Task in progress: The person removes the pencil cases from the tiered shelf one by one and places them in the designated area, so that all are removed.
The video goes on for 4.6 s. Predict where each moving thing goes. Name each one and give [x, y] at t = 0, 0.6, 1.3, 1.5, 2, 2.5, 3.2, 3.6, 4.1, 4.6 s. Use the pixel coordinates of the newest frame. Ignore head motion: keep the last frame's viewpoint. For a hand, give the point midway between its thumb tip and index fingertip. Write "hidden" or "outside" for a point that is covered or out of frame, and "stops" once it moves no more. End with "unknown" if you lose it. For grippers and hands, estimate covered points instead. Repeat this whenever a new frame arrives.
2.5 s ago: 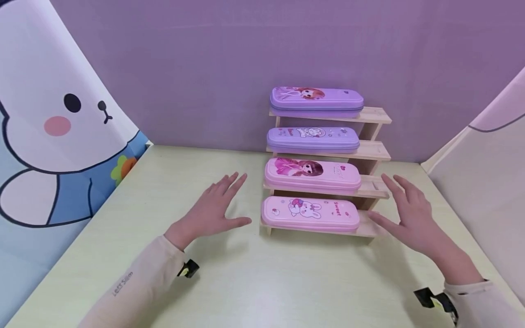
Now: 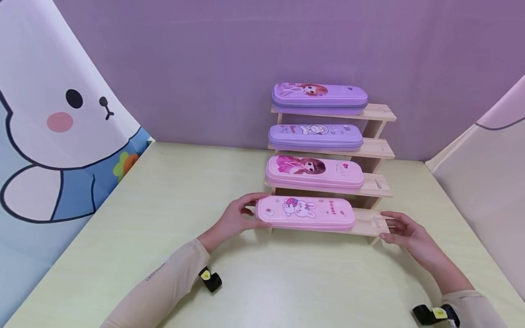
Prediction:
pink bunny pencil case: [305, 211] [283, 209] [249, 213] [239, 213] [214, 213] [209, 199] [215, 175] [217, 165] [225, 163] [225, 162]
left hand: [267, 209] [246, 211] [212, 217] [201, 217] [176, 221] [173, 211] [187, 193] [193, 182] [210, 179] [214, 176]

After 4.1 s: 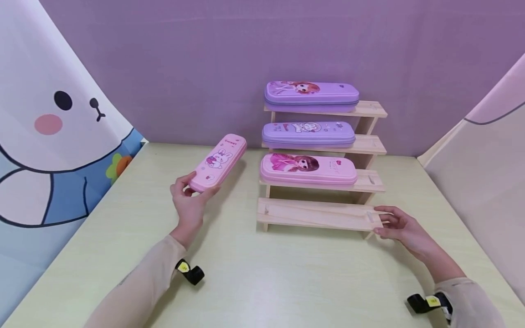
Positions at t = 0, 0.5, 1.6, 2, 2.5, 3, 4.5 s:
pink bunny pencil case: [219, 162] [219, 162] [222, 166] [225, 165] [229, 165] stops
left hand: [204, 179] [209, 176] [216, 181] [217, 182] [220, 184] [219, 184] [217, 176]

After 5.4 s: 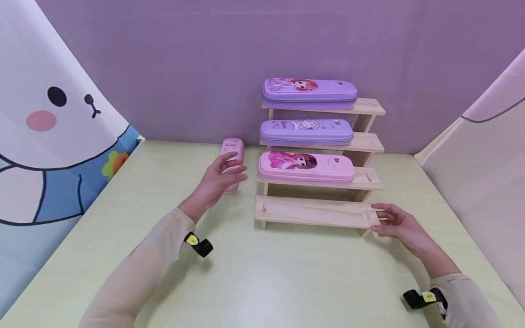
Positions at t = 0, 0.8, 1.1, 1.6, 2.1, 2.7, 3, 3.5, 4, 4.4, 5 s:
pink princess pencil case: [306, 167] [306, 167] [306, 167] [306, 167] [304, 169] [289, 174] [282, 176] [266, 177] [246, 178] [232, 179] [211, 177]
left hand: [239, 164] [259, 163] [264, 163] [268, 164] [267, 168] [252, 175] [245, 176] [227, 179] [209, 180] [195, 181] [173, 181]

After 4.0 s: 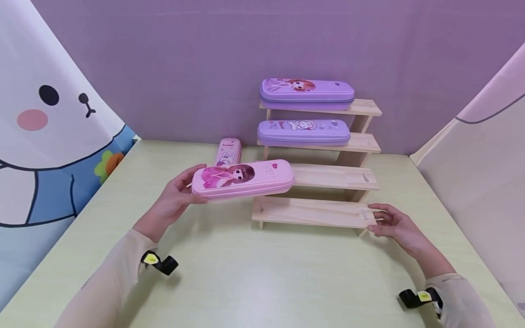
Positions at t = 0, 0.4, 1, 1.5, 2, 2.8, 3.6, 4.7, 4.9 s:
pink princess pencil case: [244, 179] [229, 179] [208, 178] [195, 175] [188, 170] [177, 165] [175, 164] [177, 156] [178, 155]
left hand: [206, 180] [192, 182] [169, 182] [156, 181] [149, 178] [141, 173] [142, 173] [153, 170] [156, 169]

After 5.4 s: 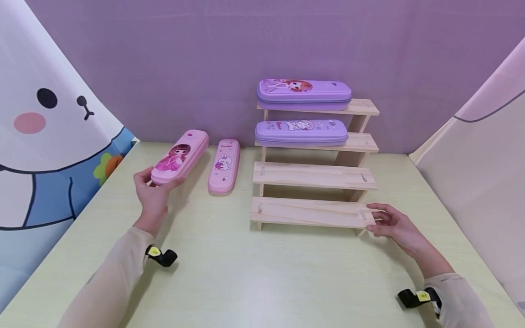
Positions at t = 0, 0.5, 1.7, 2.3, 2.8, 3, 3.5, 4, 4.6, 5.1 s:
pink princess pencil case: [180, 158] [183, 159] [192, 163] stops
left hand: [164, 171] [171, 170] [184, 179] [188, 180] [187, 178] [186, 178] [178, 173] [171, 159] [183, 149] [201, 144]

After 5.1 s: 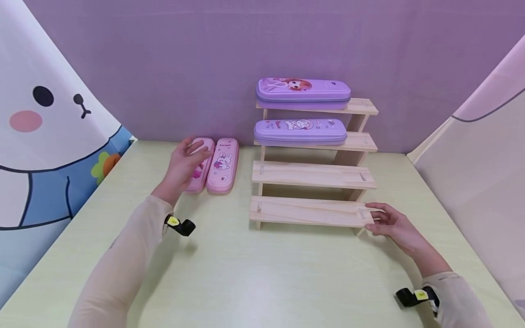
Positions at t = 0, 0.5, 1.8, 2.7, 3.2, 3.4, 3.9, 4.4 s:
purple bunny pencil case: [300, 131] [300, 131] [300, 131] [297, 133] [280, 136] [276, 139] [264, 146] [243, 151]
left hand: [200, 143] [225, 137] [266, 128] [263, 133] [245, 139] [241, 144] [228, 154] [208, 162]

